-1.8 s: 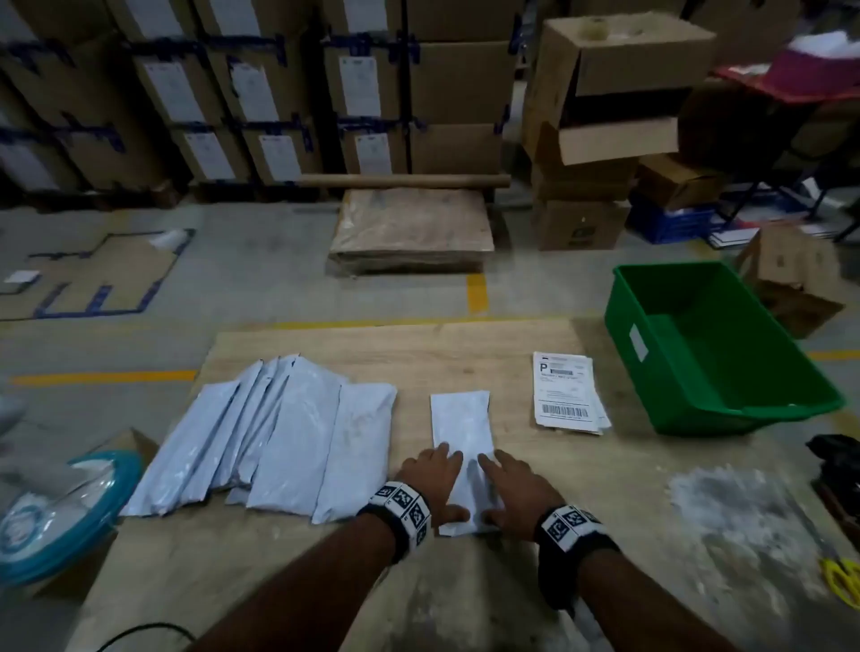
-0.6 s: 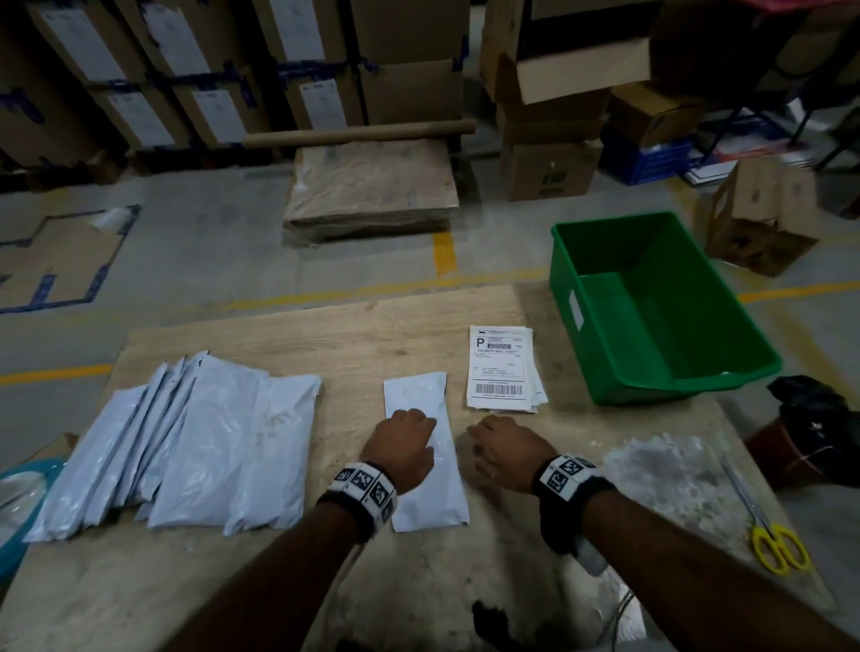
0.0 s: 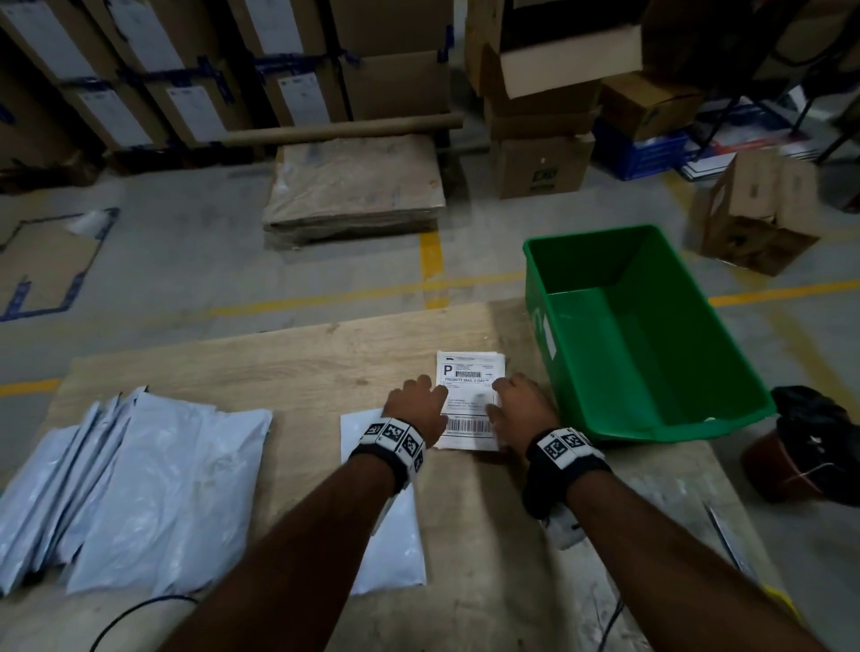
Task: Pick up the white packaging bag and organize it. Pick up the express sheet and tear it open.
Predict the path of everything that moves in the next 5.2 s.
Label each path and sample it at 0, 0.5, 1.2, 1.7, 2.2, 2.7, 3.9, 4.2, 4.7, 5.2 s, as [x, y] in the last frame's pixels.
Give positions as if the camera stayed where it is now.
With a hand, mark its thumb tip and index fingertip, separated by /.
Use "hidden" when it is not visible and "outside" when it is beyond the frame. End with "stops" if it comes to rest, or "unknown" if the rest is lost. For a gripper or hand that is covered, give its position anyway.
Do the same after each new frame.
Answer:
printed shipping label: [469, 399] [466, 408] [468, 408] [454, 407] [380, 434] [335, 507] [306, 430] [310, 426] [319, 485] [223, 412]
left hand: [445, 416]/[439, 388] [458, 377]/[458, 345] [456, 378]/[451, 356] [431, 360]/[429, 366] [353, 376]/[352, 383] [292, 463]/[296, 464] [273, 422]/[294, 434] [282, 425]/[300, 434] [294, 435]/[291, 441] [218, 452]/[235, 448]
right hand: [486, 403]/[493, 390] [477, 441]/[482, 412] [475, 447]/[481, 408] [469, 451]/[480, 410] [376, 431]/[373, 351] [365, 448]/[354, 435] [297, 478]/[279, 426] [304, 468]/[294, 427] [305, 472]/[280, 437] [247, 504]/[219, 439]

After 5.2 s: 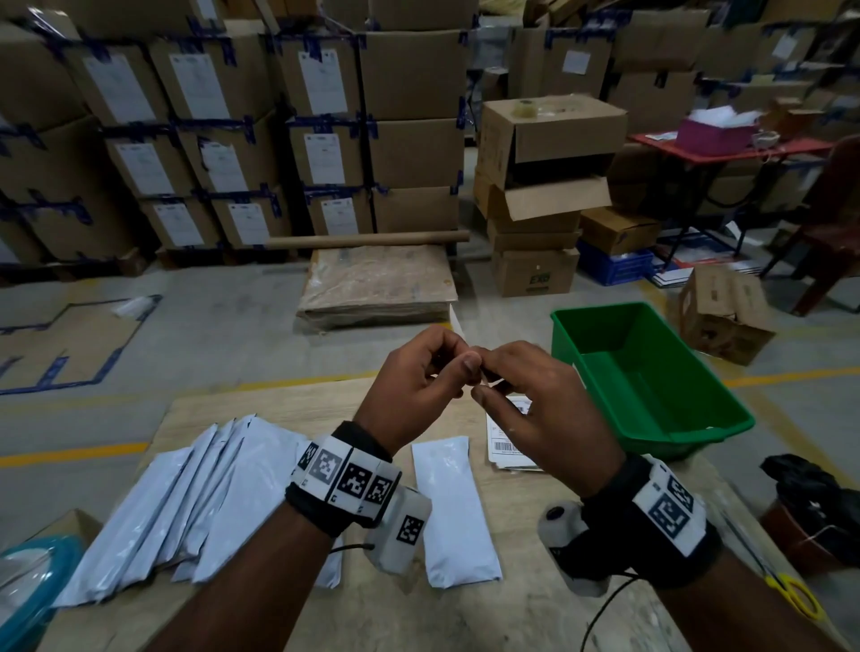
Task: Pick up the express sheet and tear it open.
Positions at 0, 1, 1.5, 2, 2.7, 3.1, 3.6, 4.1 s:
printed shipping label: [464, 343] [453, 344] [466, 354] [466, 350] [469, 348] [485, 375] [500, 385] [508, 395]
left hand: [473, 354]/[468, 362] [468, 366]/[466, 369] [478, 378]/[469, 382] [483, 381]/[479, 385] [494, 376]/[479, 379] [486, 382]/[476, 383] [461, 380]/[456, 388] [469, 381]/[464, 383]
right hand: [477, 388]/[465, 354] [477, 387]/[462, 353] [483, 382]/[471, 373] [487, 384]/[479, 375] [494, 377]/[494, 383] [492, 381]/[491, 387] [510, 378]/[508, 383] [534, 385]/[522, 372]

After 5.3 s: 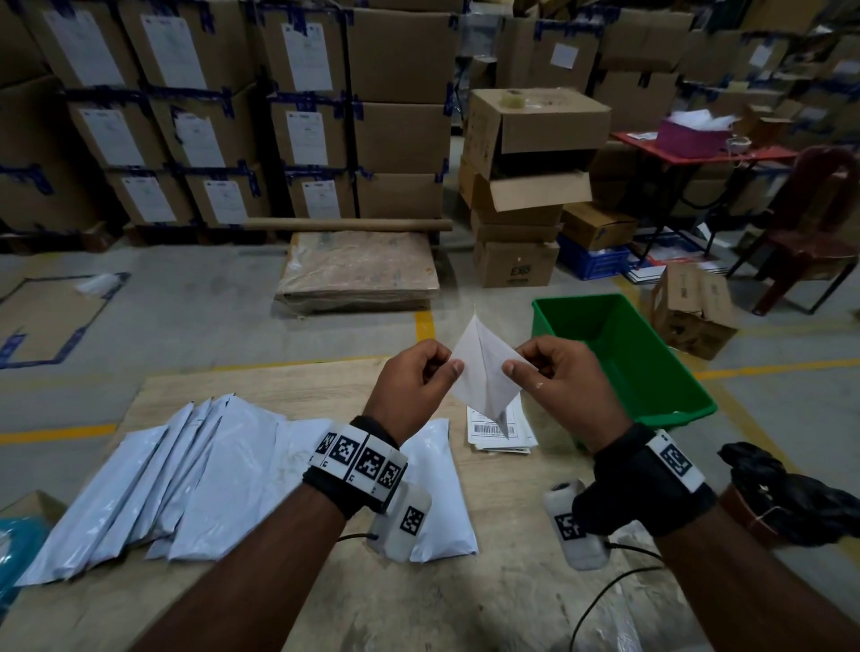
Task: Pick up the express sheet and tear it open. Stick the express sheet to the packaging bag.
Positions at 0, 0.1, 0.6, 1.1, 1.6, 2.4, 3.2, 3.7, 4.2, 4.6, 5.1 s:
printed shipping label: [500, 374] [501, 372] [510, 363] [515, 360] [536, 362] [548, 364] [587, 377] [536, 389] [492, 396] [467, 369] [469, 365]
white label backing paper: [466, 367] [466, 366] [464, 360] [452, 359] [451, 360] [440, 359] [431, 360] [471, 404] [498, 428] [482, 413] [496, 393]
left hand: [459, 360]/[448, 373] [457, 362]/[446, 375] [445, 358]/[435, 373] [424, 355]/[418, 369] [414, 355]/[408, 367] [393, 353]/[389, 364] [381, 350]/[378, 360] [439, 387]/[436, 390] [477, 403]/[475, 403] [464, 383]/[460, 383] [463, 369]/[457, 374]
right hand: [505, 364]/[512, 371] [509, 365]/[514, 372] [525, 362]/[529, 370] [536, 364]/[539, 372] [570, 368]/[571, 376] [595, 370]/[595, 375] [614, 379]/[618, 388] [545, 389]/[546, 389] [503, 396]/[501, 395] [509, 398]/[511, 387] [534, 386]/[550, 387]

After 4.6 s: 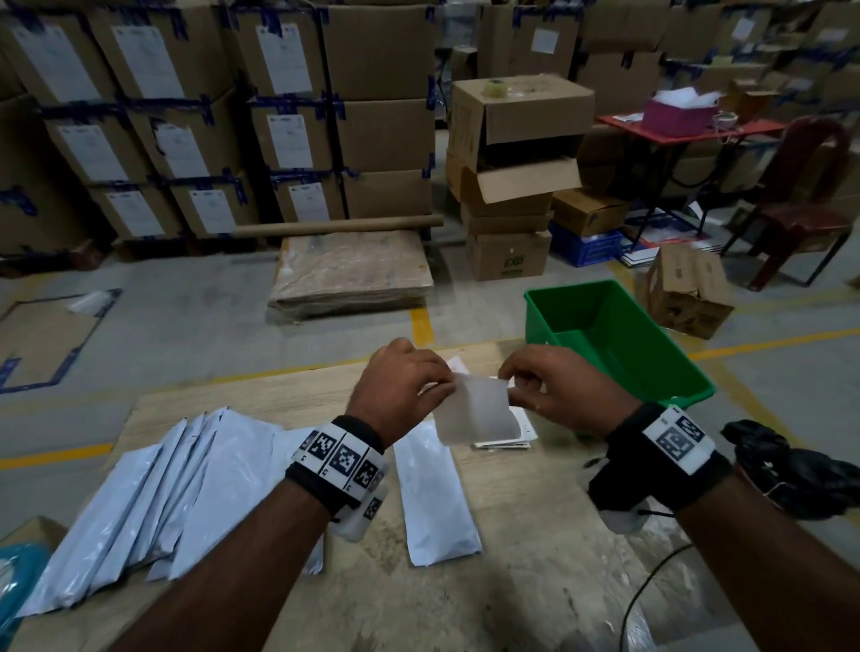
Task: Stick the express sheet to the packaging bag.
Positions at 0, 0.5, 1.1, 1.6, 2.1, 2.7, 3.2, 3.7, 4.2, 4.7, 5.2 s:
printed shipping label: [457, 370] [459, 365] [506, 349] [515, 365] [485, 392] [451, 368] [432, 410] [425, 427] [428, 436] [434, 453] [432, 475]
white label backing paper: [477, 411] [490, 391] [607, 347] [591, 394] [613, 394] stops
left hand: [454, 385]/[451, 384] [452, 369]/[448, 375] [486, 354]/[488, 358] [498, 356]/[497, 365] [463, 378]/[465, 384] [466, 373]/[435, 392] [427, 386]/[394, 414] [401, 398]/[388, 410] [398, 402]/[391, 402] [403, 469]/[389, 479] [405, 494]/[401, 503]
right hand: [501, 397]/[503, 385] [527, 383]/[542, 383] [652, 349]/[654, 355] [613, 382]/[602, 363] [504, 385]/[519, 382] [481, 407]/[472, 394] [453, 457]/[442, 434] [423, 457]/[448, 441] [466, 453]/[475, 457] [457, 474]/[465, 480] [457, 485]/[468, 497]

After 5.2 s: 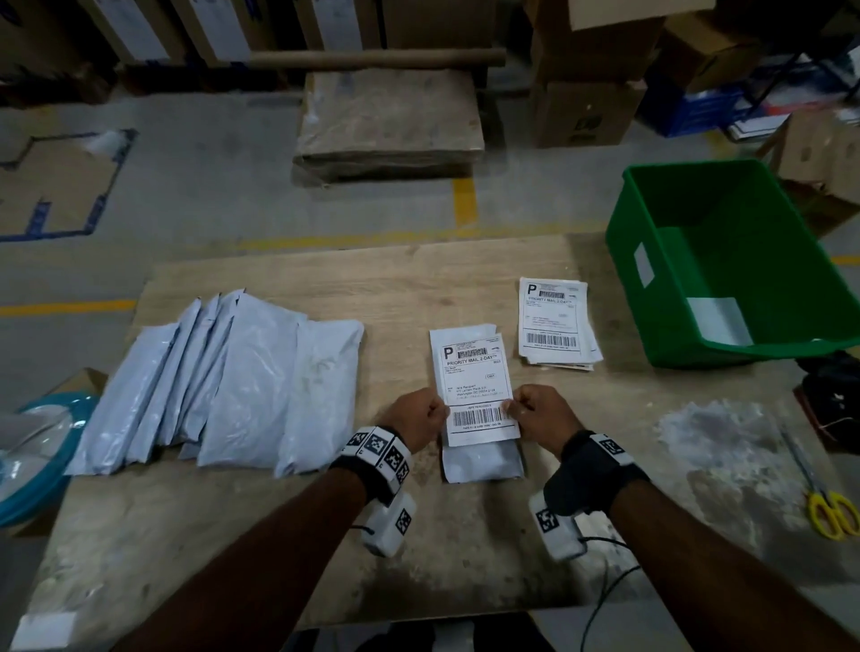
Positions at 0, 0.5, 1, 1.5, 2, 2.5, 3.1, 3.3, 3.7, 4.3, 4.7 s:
white packaging bag: [474, 405] [474, 405] [474, 405] [474, 405] [474, 405] [475, 403] [459, 393] [466, 399] stops
left hand: [444, 408]/[439, 417] [441, 407]/[436, 416] [443, 403]/[438, 414] [443, 403]/[437, 414] [443, 404]/[436, 416] [443, 405]/[434, 416] [440, 395]/[424, 394] [433, 401]/[426, 404] [436, 416]/[427, 409] [449, 388]/[452, 366] [448, 379]/[448, 347]
right hand: [503, 404]/[514, 417] [499, 398]/[512, 408] [500, 391]/[512, 402] [497, 394]/[513, 407] [497, 396]/[512, 406] [497, 395]/[513, 405] [514, 398]/[515, 393] [509, 405]/[507, 401] [490, 416]/[484, 414] [481, 372]/[472, 377] [484, 359]/[474, 346]

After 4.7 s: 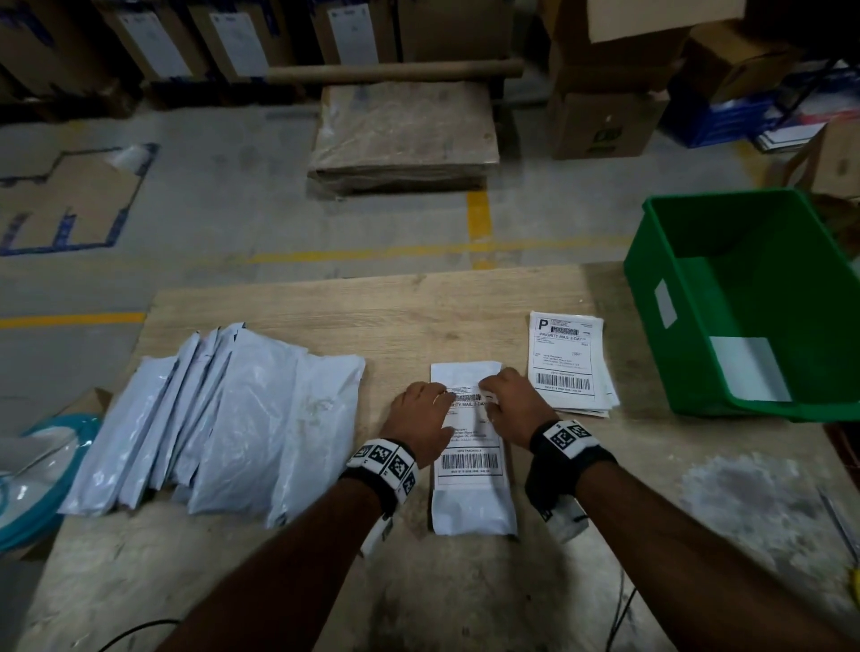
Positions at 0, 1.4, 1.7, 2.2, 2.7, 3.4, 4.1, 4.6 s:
left hand: [452, 424]/[453, 388] [451, 470]/[454, 448] [432, 491]/[440, 476] [426, 488]/[441, 469] [439, 466]/[443, 424] [454, 444]/[450, 397] [454, 484]/[446, 402] [430, 486]/[438, 475]
right hand: [491, 404]/[481, 387] [530, 480]/[498, 466] [514, 494]/[493, 485] [505, 489]/[483, 464] [480, 465]/[469, 434] [473, 431]/[473, 395] [472, 471]/[485, 402] [516, 487]/[499, 475]

